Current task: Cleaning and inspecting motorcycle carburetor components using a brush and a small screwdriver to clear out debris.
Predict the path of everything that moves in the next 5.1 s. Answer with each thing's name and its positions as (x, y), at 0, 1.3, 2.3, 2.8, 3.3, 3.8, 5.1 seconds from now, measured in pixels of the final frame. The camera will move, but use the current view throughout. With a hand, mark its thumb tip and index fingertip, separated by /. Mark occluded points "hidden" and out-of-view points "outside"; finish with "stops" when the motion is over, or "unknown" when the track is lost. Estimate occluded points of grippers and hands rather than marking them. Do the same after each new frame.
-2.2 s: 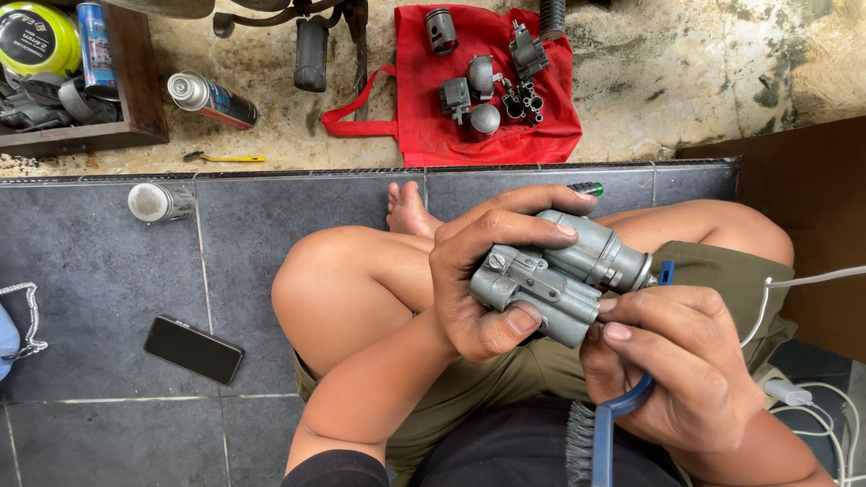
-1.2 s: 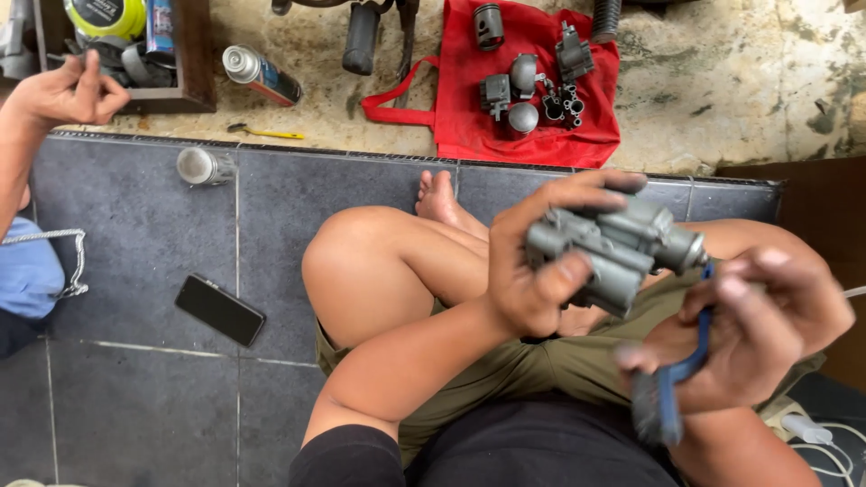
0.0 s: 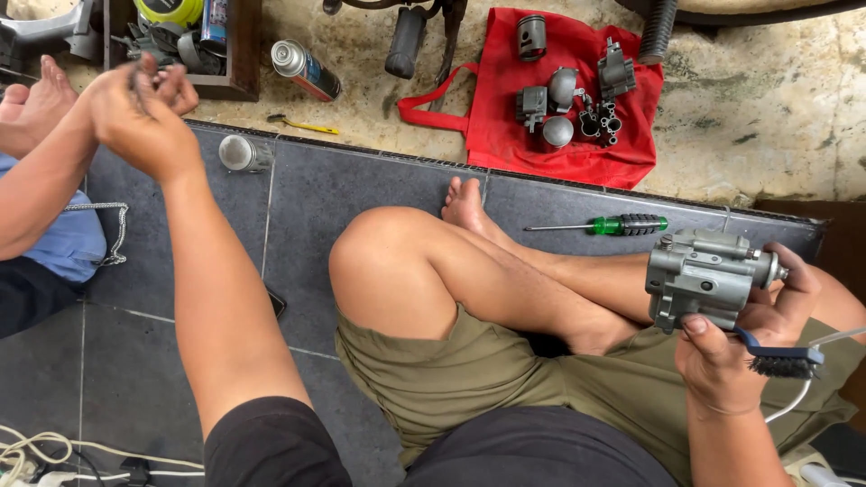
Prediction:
grey metal carburetor: (706, 280) (567, 343) (542, 278) (546, 279) (540, 275) (544, 278) (553, 287)
blue-handled brush: (767, 353) (657, 392) (654, 412) (627, 391) (645, 415) (627, 386) (626, 384)
thin metal pick tool: (137, 87) (562, 267) (611, 318) (594, 309) (620, 318) (594, 300) (592, 307)
left hand: (151, 70)/(144, 63) (600, 283)/(601, 274) (504, 290)/(548, 222) (520, 307)/(548, 226) (506, 282)/(537, 220) (516, 292)/(542, 224) (525, 305)/(554, 234)
right hand: (690, 318)/(776, 252) (571, 389)/(604, 289) (638, 346)/(634, 320) (623, 337)/(611, 309) (646, 338)/(643, 317) (622, 329)/(612, 303) (627, 343)/(607, 310)

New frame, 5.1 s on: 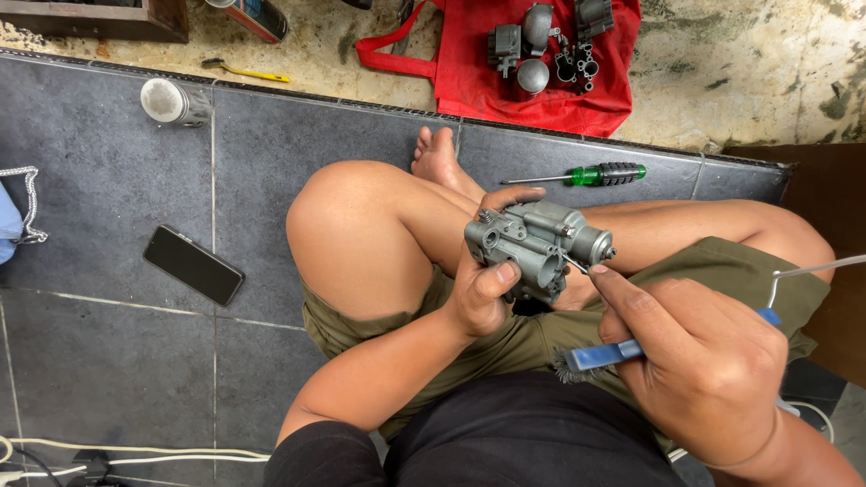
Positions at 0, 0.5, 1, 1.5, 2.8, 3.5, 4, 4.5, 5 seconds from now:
grey metal carburetor: (537, 249) (548, 240) (638, 198) (602, 117) (664, 175) (703, 211) (697, 211) (700, 218) (710, 228)
blue-handled brush: (625, 350) (691, 402) (852, 294) outside hidden (578, 182) stops
thin metal pick tool: (582, 268) (619, 291) outside (862, 51) (757, 127) outside outside outside (856, 351)
left hand: (509, 270)/(536, 190) (506, 230)/(554, 181) (572, 154)/(631, 141) (552, 86)/(645, 38) (615, 170)/(706, 81) (655, 198)/(737, 121) (652, 206)/(735, 126) (649, 211)/(744, 139) (653, 224)/(753, 144)
right hand: (618, 304)/(600, 270) (651, 335)/(638, 307) outside (856, 58)/outside (735, 117)/(747, 101) outside outside outside (826, 330)/outside

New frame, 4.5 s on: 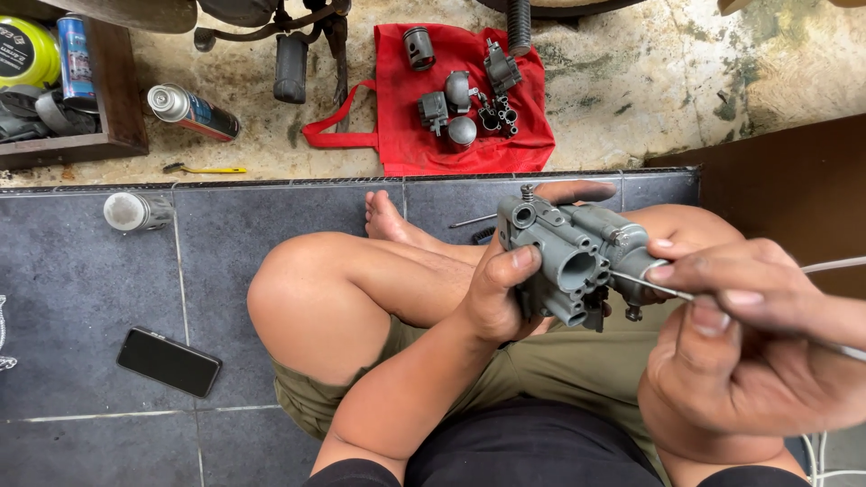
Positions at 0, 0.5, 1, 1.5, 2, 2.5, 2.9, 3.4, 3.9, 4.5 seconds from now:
grey metal carburetor: (578, 256) (584, 264) (582, 257) (578, 254) (575, 255) (575, 257) (565, 253) (550, 244) (545, 241) (560, 275)
thin metal pick tool: (717, 307) (703, 351) (706, 350) (704, 327) (706, 330) (696, 354) (717, 300) (714, 313) (688, 303) (644, 243)
left hand: (532, 257)/(599, 186) (535, 268)/(604, 190) (535, 256)/(594, 185) (532, 251)/(587, 188) (526, 250)/(591, 189) (529, 279)/(586, 191) (515, 263)/(574, 186) (494, 257)/(559, 181) (492, 262)/(553, 178) (516, 306)/(605, 194)
right hand: (715, 291)/(756, 290) (683, 336)/(732, 348) (669, 324)/(721, 329) (661, 298)/(697, 302) (671, 305)/(697, 307) (652, 318)/(671, 322) (710, 294)/(754, 294) (665, 311)/(668, 262) (664, 314)/(657, 254) (655, 256)/(633, 231)

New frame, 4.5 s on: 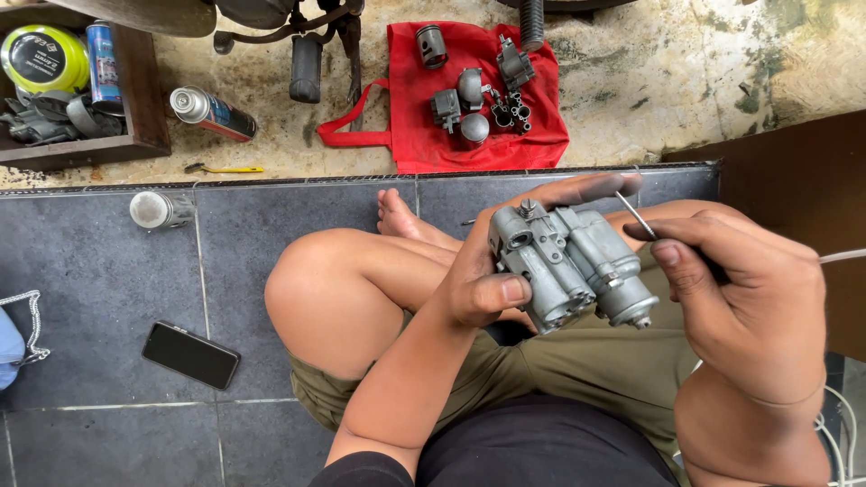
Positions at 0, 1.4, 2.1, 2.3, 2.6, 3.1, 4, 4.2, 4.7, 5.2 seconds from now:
grey metal carburetor: (566, 265) (566, 240) (540, 219) (546, 224) (540, 225) (543, 225) (551, 226) (541, 217) (546, 217) (531, 205)
thin metal pick tool: (652, 234) (699, 340) (715, 281) (718, 274) (691, 335) (691, 334) (639, 306) (645, 287) (634, 288) (591, 211)
left hand: (521, 295)/(612, 184) (519, 264)/(575, 145) (488, 237)/(542, 156) (491, 241)/(548, 159) (485, 241)/(546, 158) (485, 241)/(544, 162) (503, 246)/(540, 162) (490, 228)/(530, 158) (496, 224)/(530, 157) (485, 209)/(514, 156)
right hand: (663, 246)/(641, 222) (660, 314)/(676, 310) (720, 281)/(741, 267) (734, 277)/(749, 261) (719, 348)/(745, 331) (663, 315)/(702, 310) (617, 282)/(639, 291) (634, 282)/(657, 296) (610, 260)/(630, 272) (592, 227)/(588, 237)

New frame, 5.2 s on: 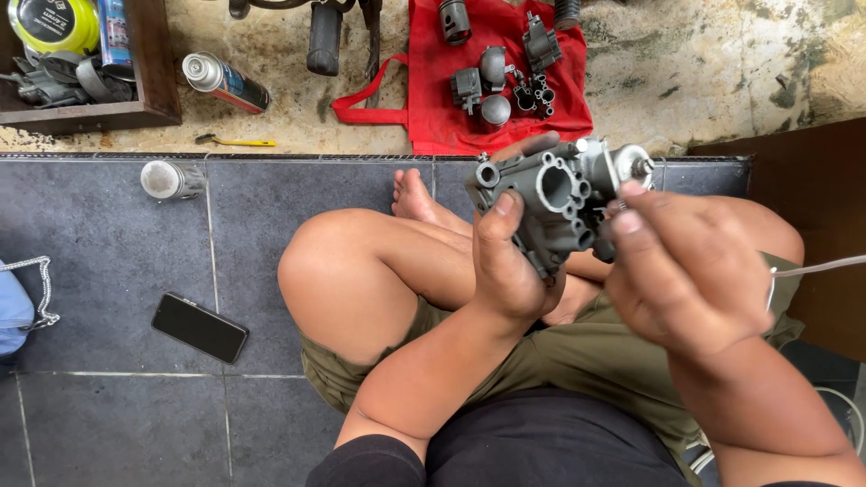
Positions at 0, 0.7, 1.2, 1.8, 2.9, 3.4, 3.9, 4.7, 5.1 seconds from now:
grey metal carburetor: (560, 196) (569, 207) (573, 211) (575, 209) (574, 217) (567, 211) (573, 210) (581, 222) (492, 165)
thin metal pick tool: (626, 206) (674, 275) (697, 283) (677, 282) (715, 299) (709, 273) (748, 263) (786, 283) (773, 253)
left hand: (510, 198)/(545, 142) (519, 209)/(554, 142) (517, 206)/(566, 144) (519, 206)/(561, 142) (526, 238)/(564, 151) (528, 243)/(558, 149) (509, 219)/(569, 145) (536, 253)/(589, 161) (511, 203)/(526, 138)
right hand: (625, 223)/(622, 233) (649, 250)/(680, 264) (679, 252)/(699, 262) (655, 253)/(687, 270) (689, 272)/(719, 268) (683, 265)/(716, 255) (777, 291)/(799, 269) (792, 259)/(809, 242) (808, 267)/(823, 243)

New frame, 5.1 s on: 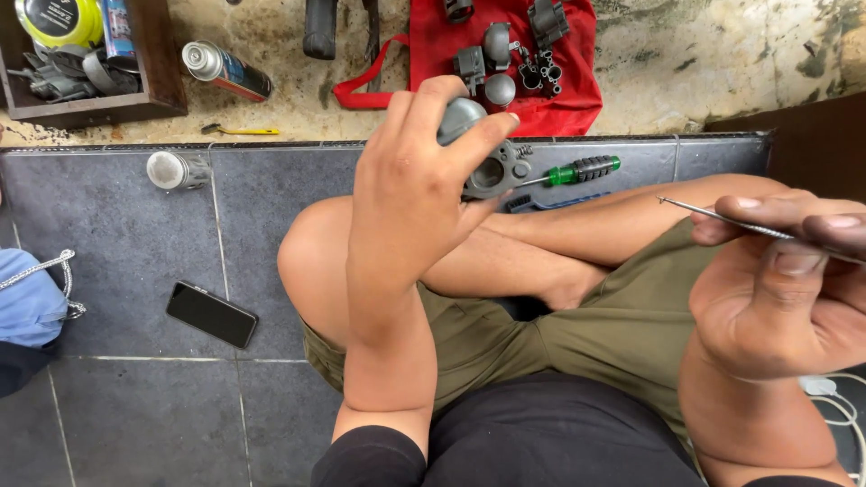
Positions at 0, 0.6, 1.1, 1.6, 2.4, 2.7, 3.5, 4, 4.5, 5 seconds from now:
grey metal carburetor: (479, 149) (549, 245) (533, 175) (563, 186) (590, 207) (582, 202) (580, 209) (582, 216) (590, 209) (589, 212)
thin metal pick tool: (774, 234) (796, 211) (788, 245) (693, 302) (786, 301) (672, 296) (788, 323) (699, 297) (723, 270) (698, 268)
left hand: (501, 188)/(512, 119) (485, 267)/(562, 197) (477, 163)/(527, 122) (493, 143)/(545, 124) (492, 151)/(563, 135) (498, 161)/(566, 139) (498, 167)/(565, 142) (512, 184)/(573, 154) (515, 167)/(576, 149) (515, 167)/(573, 150)
right hand: (812, 248)/(828, 223) (851, 253)/(806, 206) (841, 292)/(819, 239) (669, 303)/(700, 277) (773, 305)/(782, 293) (658, 304)/(676, 258) (839, 351)/(805, 324) (699, 280)/(713, 281) (721, 277)/(731, 282) (702, 265)/(720, 269)

